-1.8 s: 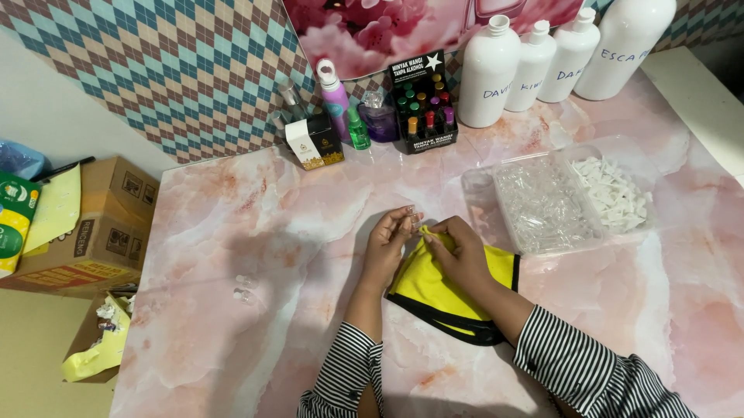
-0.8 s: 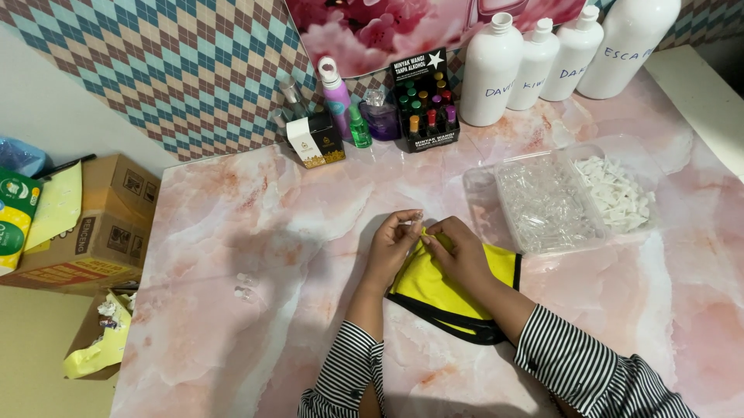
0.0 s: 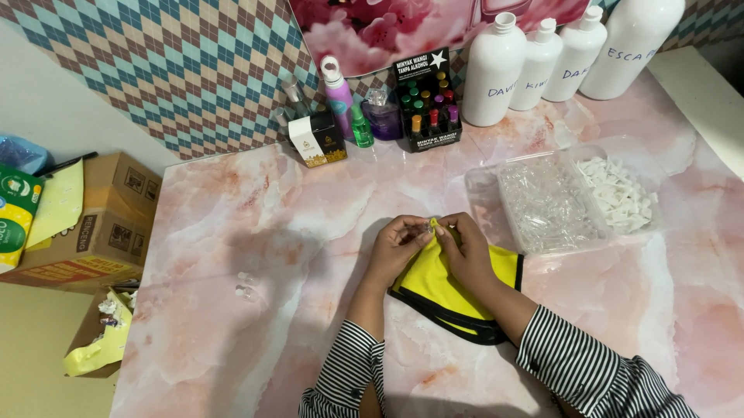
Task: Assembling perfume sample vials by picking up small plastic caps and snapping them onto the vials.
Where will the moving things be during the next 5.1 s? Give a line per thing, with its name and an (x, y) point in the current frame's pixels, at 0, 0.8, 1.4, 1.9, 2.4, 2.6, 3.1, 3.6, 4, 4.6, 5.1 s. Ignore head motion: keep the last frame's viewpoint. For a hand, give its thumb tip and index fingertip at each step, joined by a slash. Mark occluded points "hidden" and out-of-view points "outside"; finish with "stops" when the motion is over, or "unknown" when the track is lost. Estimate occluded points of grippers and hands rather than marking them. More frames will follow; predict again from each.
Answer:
small clear sample vial: (427, 228) (419, 221) (425, 228) (420, 221) (416, 217) (424, 222) (426, 224) (421, 220) (409, 215) (424, 225) (418, 220)
left hand: (434, 235)/(429, 220) (409, 215)/(418, 212) (432, 233)/(430, 222) (422, 222)/(424, 209) (413, 218)/(412, 203) (420, 221)/(426, 212) (431, 229)/(429, 217) (420, 222)/(422, 213) (403, 214)/(409, 199) (431, 231)/(430, 217) (420, 222)/(421, 210)
right hand: (440, 226)/(438, 224) (438, 230)/(438, 227) (438, 229)/(436, 227) (431, 231)/(436, 231) (428, 235)/(430, 231) (433, 232)/(434, 225) (439, 229)/(438, 224) (433, 232)/(435, 232) (423, 244)/(426, 238) (438, 230)/(436, 228) (432, 238)/(434, 231)

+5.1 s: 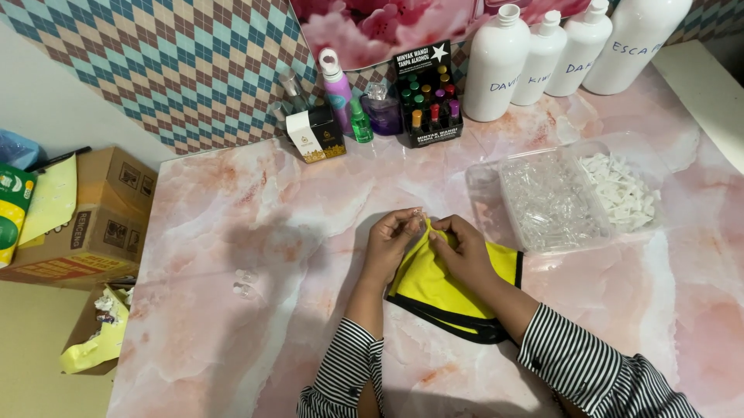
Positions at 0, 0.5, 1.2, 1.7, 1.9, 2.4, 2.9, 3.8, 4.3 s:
yellow cloth with black trim: (449, 289) (450, 286) (451, 311) stops
small clear sample vial: (418, 217) (415, 217) (406, 214) (422, 221) (424, 220) (422, 221) (515, 185) (627, 189) (593, 201)
left hand: (420, 220)/(421, 208) (409, 212)/(413, 205) (404, 210)/(405, 205) (428, 224)/(423, 212) (430, 225)/(427, 213) (430, 224)/(428, 209) (528, 184)/(521, 166) (637, 198)/(630, 182) (592, 210)/(594, 190)
right hand: (432, 235)/(435, 228) (438, 230)/(444, 224) (422, 257)/(419, 248) (440, 254)/(433, 237) (437, 251)/(432, 239) (432, 242)/(432, 236) (516, 201)/(516, 194) (610, 203)/(607, 189) (597, 200)/(592, 181)

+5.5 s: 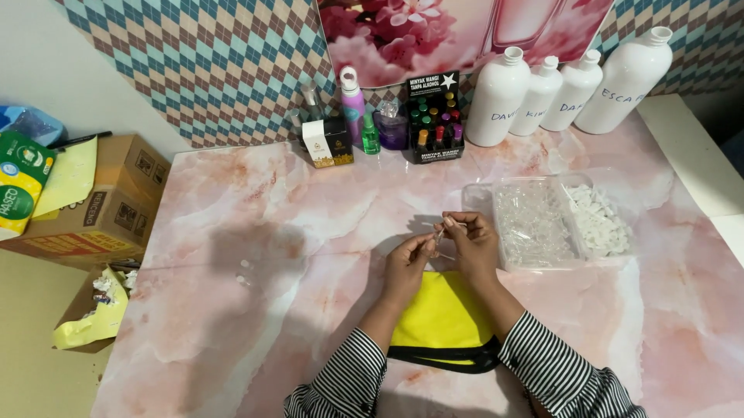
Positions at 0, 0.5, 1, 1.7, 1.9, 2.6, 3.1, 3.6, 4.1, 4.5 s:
small clear sample vial: (435, 236) (427, 237) (421, 235) (415, 242) (386, 259) (247, 291) stops
small white plastic cap: (444, 224) (433, 227) (425, 227) (415, 233) (385, 251) (240, 291) stops
left hand: (432, 239)/(436, 234) (423, 237)/(428, 233) (416, 233)/(424, 230) (417, 241)/(408, 229) (390, 262)/(380, 249) (246, 299)/(239, 295) (245, 299)/(228, 293) (394, 292)/(392, 267) (465, 293)/(458, 254) (478, 284)/(469, 247)
right hand: (446, 220)/(452, 217) (447, 223)/(434, 225) (413, 255)/(424, 223) (417, 251)/(418, 231) (393, 267)/(390, 250) (265, 310)/(253, 294) (265, 313)/(251, 294) (399, 269)/(393, 251) (453, 261)/(447, 242) (467, 256)/(458, 236)

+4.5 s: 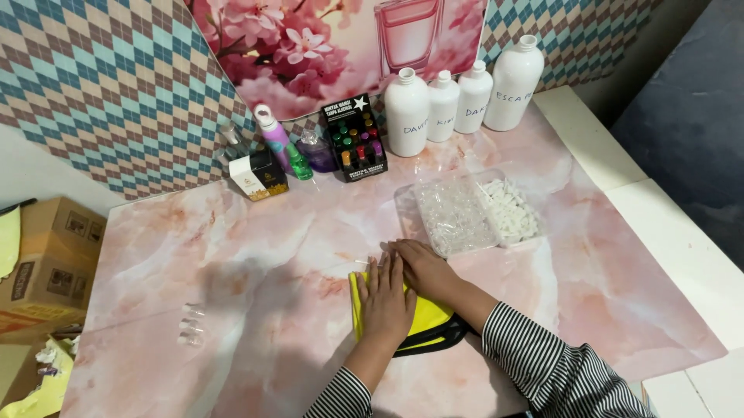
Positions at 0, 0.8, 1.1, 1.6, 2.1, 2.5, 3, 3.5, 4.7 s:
small clear sample vial: hidden hidden hidden (410, 207) (347, 255) stops
thin white cotton swab: (353, 260) (353, 260) (353, 260) (353, 260) (368, 262) (372, 248) (378, 231) (367, 240) (367, 242)
left hand: (412, 288)/(400, 255) (440, 220)/(437, 184) (448, 223)/(447, 183) (411, 218)/(401, 194) (355, 253)/(346, 246) (358, 256)/(346, 249) stops
right hand: (401, 263)/(390, 246) (447, 216)/(438, 181) (452, 199)/(447, 190) (415, 215)/(418, 205) (375, 262)/(377, 259) (380, 254)/(374, 243) (378, 233)/(392, 211) (374, 231)/(382, 224) (375, 236)/(382, 232)

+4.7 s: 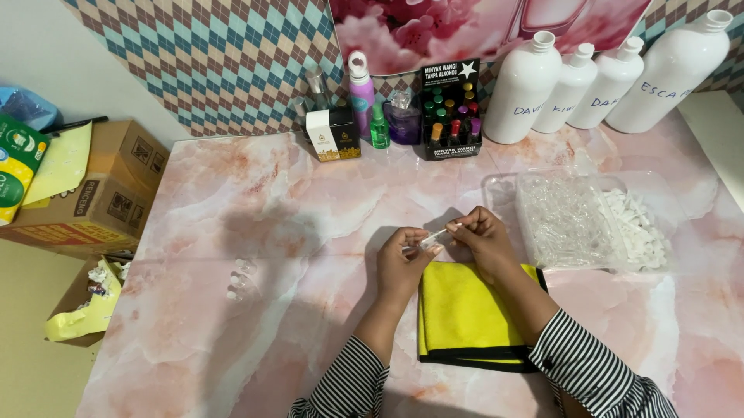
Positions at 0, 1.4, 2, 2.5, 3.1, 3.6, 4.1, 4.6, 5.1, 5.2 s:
left hand: (441, 250)/(426, 236) (429, 234)/(429, 233) (436, 245)/(425, 231) (438, 246)/(428, 231) (440, 247)/(426, 232) (441, 249)/(427, 232) (441, 247)/(428, 231) (429, 233)/(432, 237) (439, 242)/(431, 232) (440, 246)/(431, 232)
right hand: (451, 227)/(460, 224) (454, 223)/(464, 222) (462, 216)/(472, 217) (451, 226)/(461, 225) (452, 226)/(461, 225) (453, 224)/(463, 224) (454, 222)/(462, 221) (451, 226)/(461, 225) (457, 220)/(468, 221) (462, 217)/(473, 219)

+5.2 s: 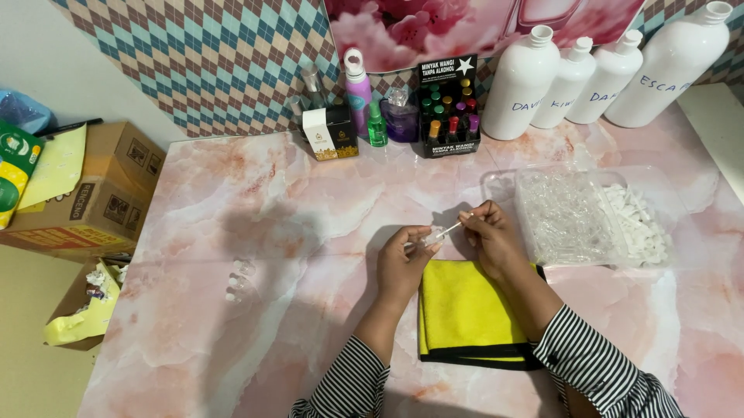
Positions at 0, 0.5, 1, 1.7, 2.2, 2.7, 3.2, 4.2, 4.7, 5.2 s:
yellow cloth with black trim: (477, 313) (477, 313) (477, 313) (477, 313) (480, 313) (476, 299) stops
small clear sample vial: (428, 240) (428, 239) (428, 237) (416, 223) (411, 224) (424, 226) stops
thin white cotton swab: (453, 226) (448, 226) (445, 229) (430, 242) (426, 245) (426, 245) hidden hidden hidden hidden
left hand: (439, 245)/(429, 230) (441, 246)/(434, 227) (434, 238)/(435, 233) (417, 228)/(409, 224) (417, 227)/(411, 213) (416, 229)/(419, 218) (435, 237)/(432, 224) (433, 236)/(434, 222) (421, 230)/(426, 219) (417, 228)/(424, 218)
right hand: (461, 214)/(472, 216) (455, 217)/(467, 220) (452, 221)/(464, 224) (443, 248)/(447, 243) (417, 284)/(428, 265) (438, 245)/(439, 240) stops

